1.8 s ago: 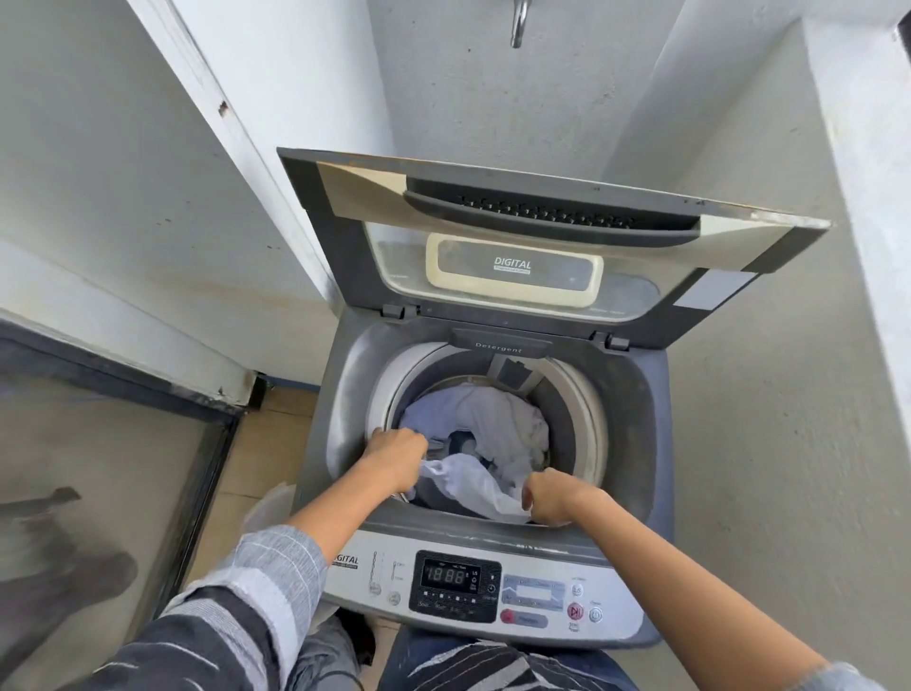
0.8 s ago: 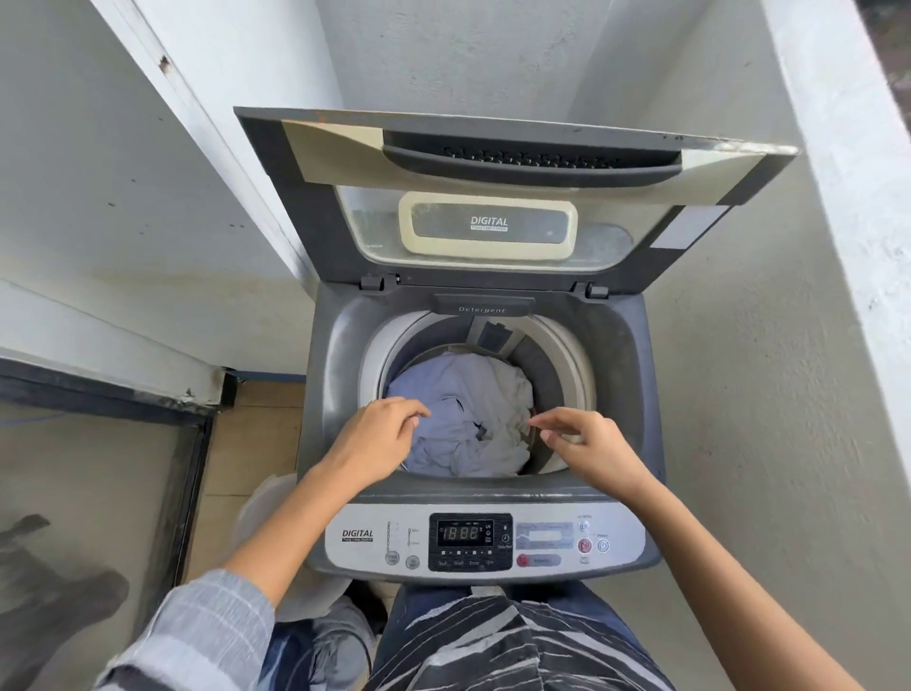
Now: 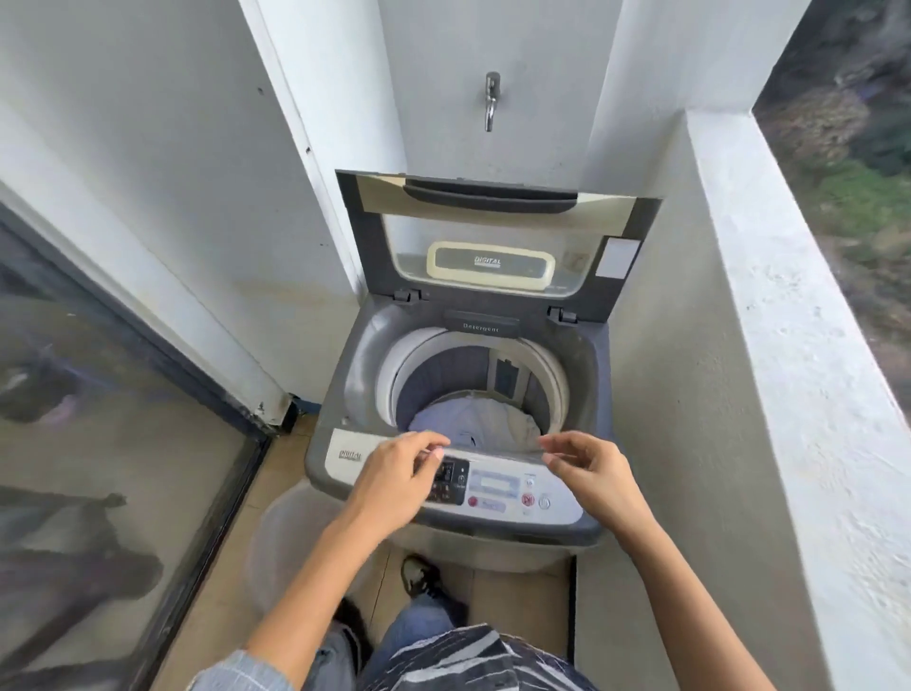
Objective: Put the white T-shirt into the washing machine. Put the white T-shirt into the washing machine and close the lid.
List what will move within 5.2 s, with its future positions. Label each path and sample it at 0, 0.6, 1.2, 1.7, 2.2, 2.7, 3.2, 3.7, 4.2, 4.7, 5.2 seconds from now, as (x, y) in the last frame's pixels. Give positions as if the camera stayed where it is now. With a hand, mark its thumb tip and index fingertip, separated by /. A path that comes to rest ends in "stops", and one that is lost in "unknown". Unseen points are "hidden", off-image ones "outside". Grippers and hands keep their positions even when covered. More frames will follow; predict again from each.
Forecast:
left hand: (438, 450)/(449, 440) outside outside outside outside outside outside outside outside unknown
right hand: (549, 459)/(540, 447) (515, 656)/(523, 635) outside outside outside outside outside outside outside outside unknown

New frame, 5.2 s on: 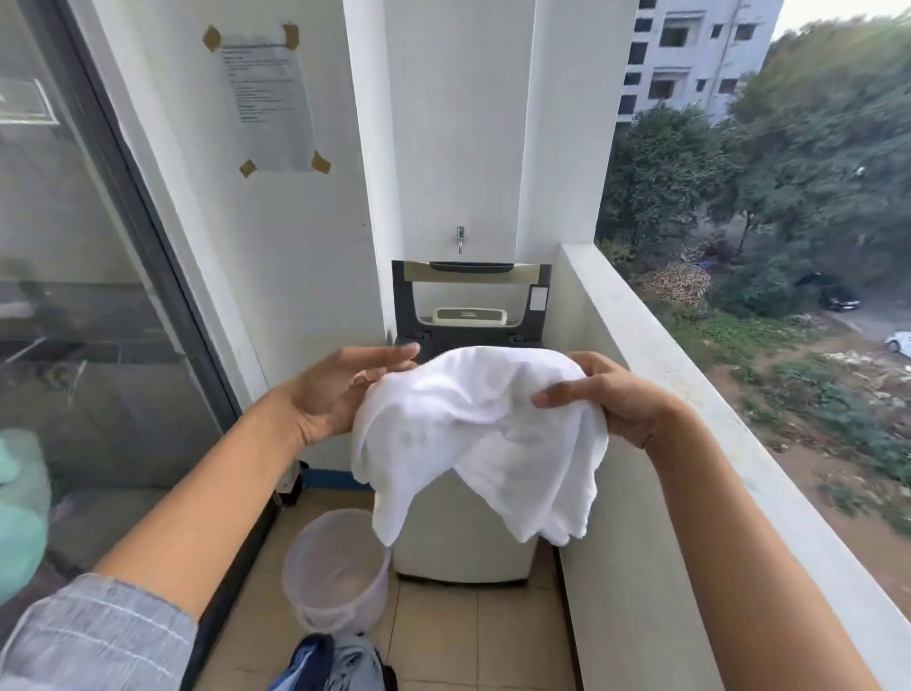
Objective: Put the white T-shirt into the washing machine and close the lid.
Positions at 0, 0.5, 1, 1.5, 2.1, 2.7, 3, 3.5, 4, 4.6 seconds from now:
white T-shirt: (478, 427) (476, 469) (442, 444) (443, 469) (399, 414) (375, 405) (374, 428) (443, 388) (493, 352) (510, 276)
left hand: (422, 369)/(431, 390) (441, 430)/(439, 413) (390, 304)/(420, 306) (387, 343)/(384, 329) (338, 294)/(315, 303) (351, 287)/(301, 299) (338, 376)/(337, 352) (364, 287)/(360, 302) (443, 330)/(430, 306) (419, 250)/(427, 252)
right hand: (536, 410)/(522, 390) (525, 382)/(541, 368) (518, 409)/(498, 419) (510, 381)/(520, 360) (524, 354)/(536, 346) (562, 355)/(556, 353) (559, 326)/(553, 333) (579, 330)/(570, 329) (617, 269)/(612, 280) (592, 253)/(584, 251)

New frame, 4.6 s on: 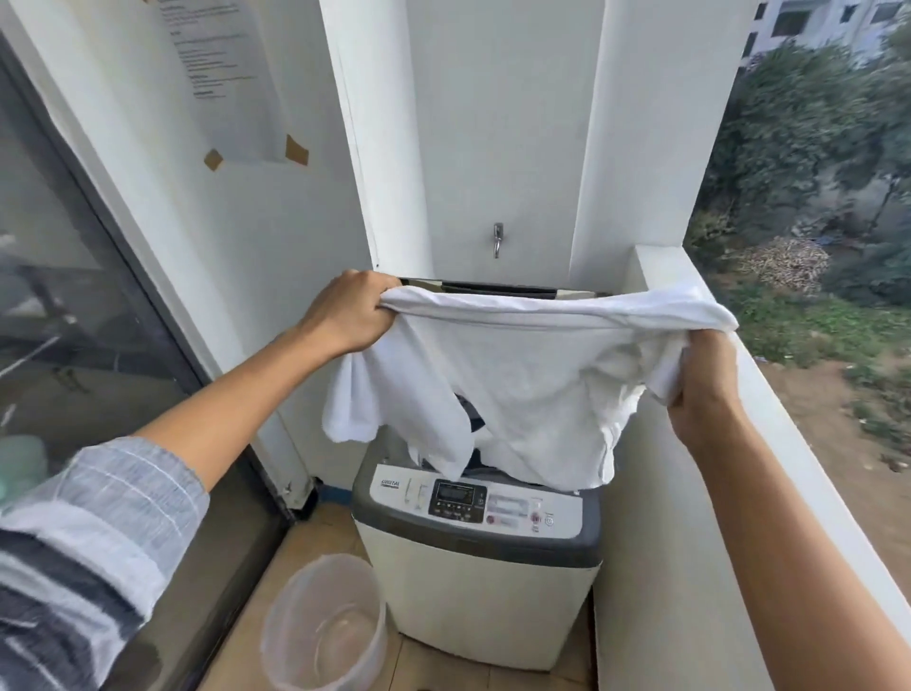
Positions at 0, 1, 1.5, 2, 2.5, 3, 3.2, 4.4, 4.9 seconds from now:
white T-shirt: (512, 378) (486, 378) (484, 406) (480, 412) (480, 412) (480, 412) (480, 412) hidden hidden
washing machine lid with window: (491, 289) (491, 289) (491, 289) (491, 289) (491, 289) (493, 316) (494, 320) (480, 386) (483, 405)
left hand: (374, 309)/(384, 316) (444, 387)/(454, 380) (424, 420)/(450, 421) (446, 418)/(454, 412) (468, 344)/(467, 344) (482, 289)/(475, 282) (487, 301)/(479, 293) (470, 413)/(464, 416) (469, 438)/(464, 441)
right hand: (675, 329)/(660, 322) (571, 385)/(573, 395) (533, 425)/(529, 420) (545, 426)/(544, 416) (518, 329)/(519, 322) (510, 288)/(518, 288) (505, 298)/(516, 298) (481, 418)/(497, 425) (478, 443)/(494, 450)

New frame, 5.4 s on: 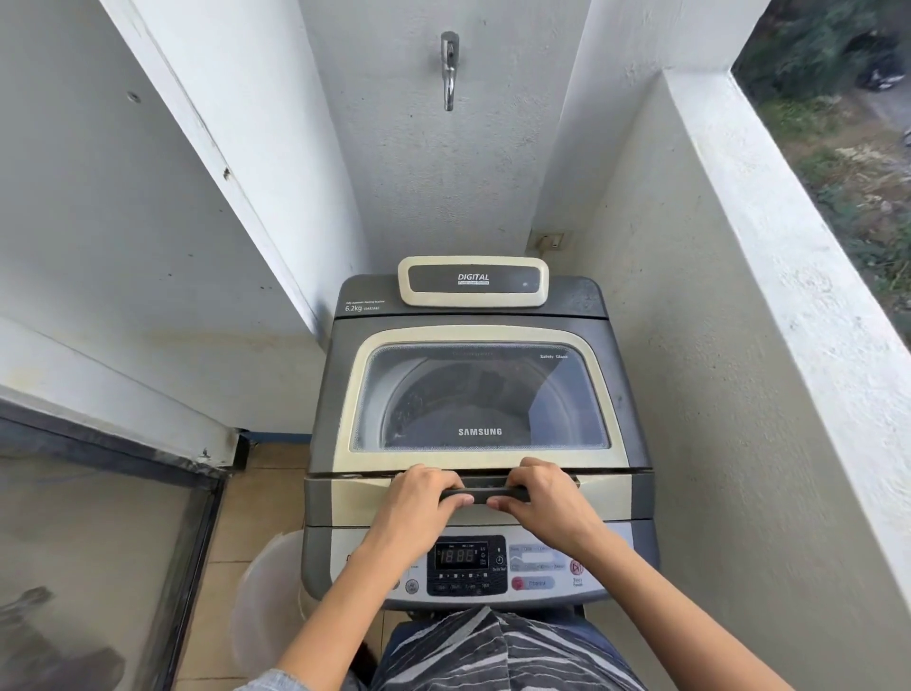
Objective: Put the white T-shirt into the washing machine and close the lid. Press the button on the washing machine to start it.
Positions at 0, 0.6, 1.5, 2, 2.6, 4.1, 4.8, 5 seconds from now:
right hand: (487, 497)/(511, 501) (486, 488)/(516, 496) (534, 535)/(539, 494) (585, 661)/(608, 571) (582, 678)/(599, 568) (543, 689)/(541, 588) (536, 654)/(523, 572) (534, 637)/(521, 566)

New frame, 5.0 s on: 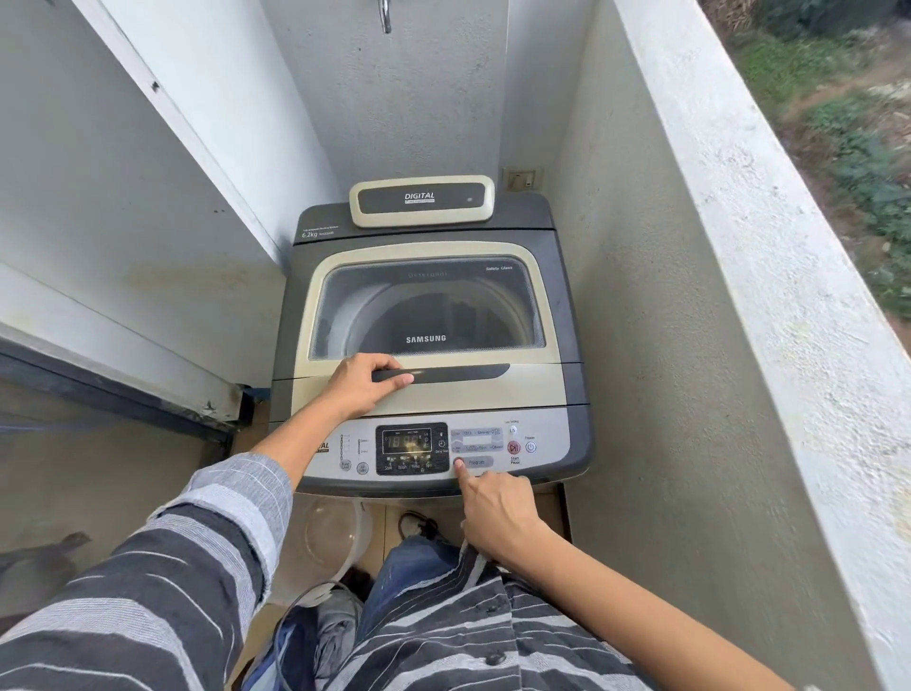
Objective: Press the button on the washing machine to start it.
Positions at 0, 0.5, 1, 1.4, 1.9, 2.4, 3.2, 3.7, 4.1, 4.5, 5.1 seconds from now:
left hand: (411, 377)/(404, 380) (411, 377)/(404, 380) (411, 376)/(404, 379) (411, 378)/(405, 378) (411, 377)/(405, 378) (411, 377)/(405, 377) (411, 377)/(404, 379) (410, 378)/(404, 379) (412, 378)/(405, 371) (395, 381)/(397, 368) (252, 650)/(248, 647)
right hand: (470, 502)/(461, 446) (467, 508)/(460, 445) (467, 529)/(460, 450) (468, 538)/(460, 455) (460, 529)/(460, 450) (463, 521)/(477, 443) (497, 525)/(513, 438) (494, 517)/(512, 439) (495, 530)/(510, 444) (489, 543)/(498, 460) (382, 665)/(384, 597)

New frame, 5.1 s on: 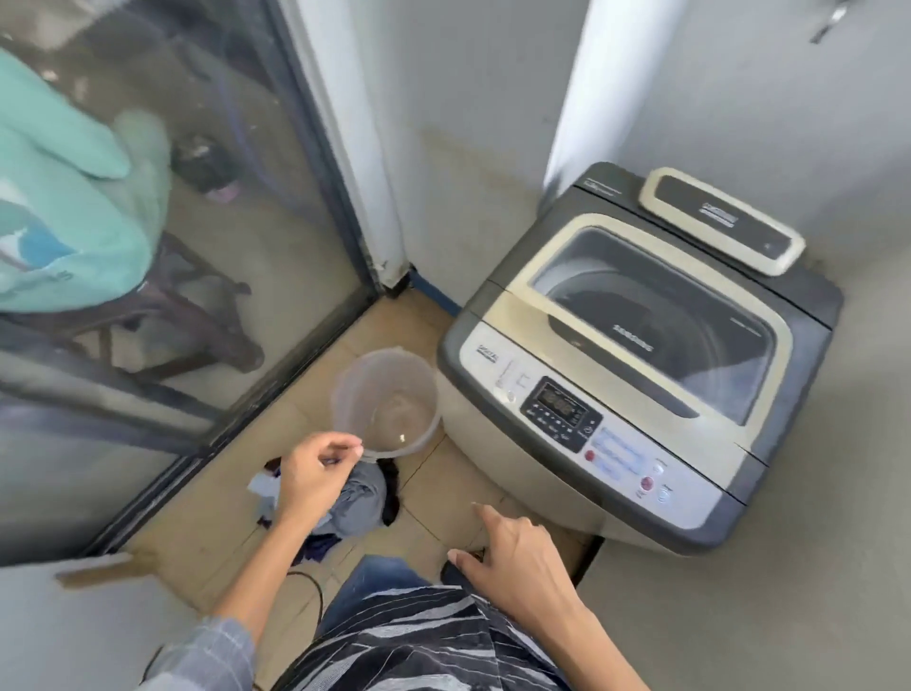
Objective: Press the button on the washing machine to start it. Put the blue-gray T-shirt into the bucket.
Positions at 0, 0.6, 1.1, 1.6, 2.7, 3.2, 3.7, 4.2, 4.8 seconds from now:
blue-gray T-shirt: (270, 487) (270, 487) (270, 487) (270, 487) (270, 487) (270, 487) (270, 487) (270, 487) (311, 476)
left hand: (358, 453)/(361, 449) (121, 658)/(122, 649) (137, 680)/(134, 675) (137, 541)/(145, 532) (177, 402)/(184, 400) (104, 355)/(109, 354) (125, 459)/(136, 453) (212, 486)/(213, 490) (293, 476)/(288, 476)
right hand: (452, 545)/(474, 501) (244, 683)/(277, 621) outside/(253, 631) (218, 554)/(261, 512) (211, 438)/(262, 430) (135, 434)/(204, 436) (197, 493)/(261, 493) (259, 521)/(275, 532) (315, 482)/(320, 489)

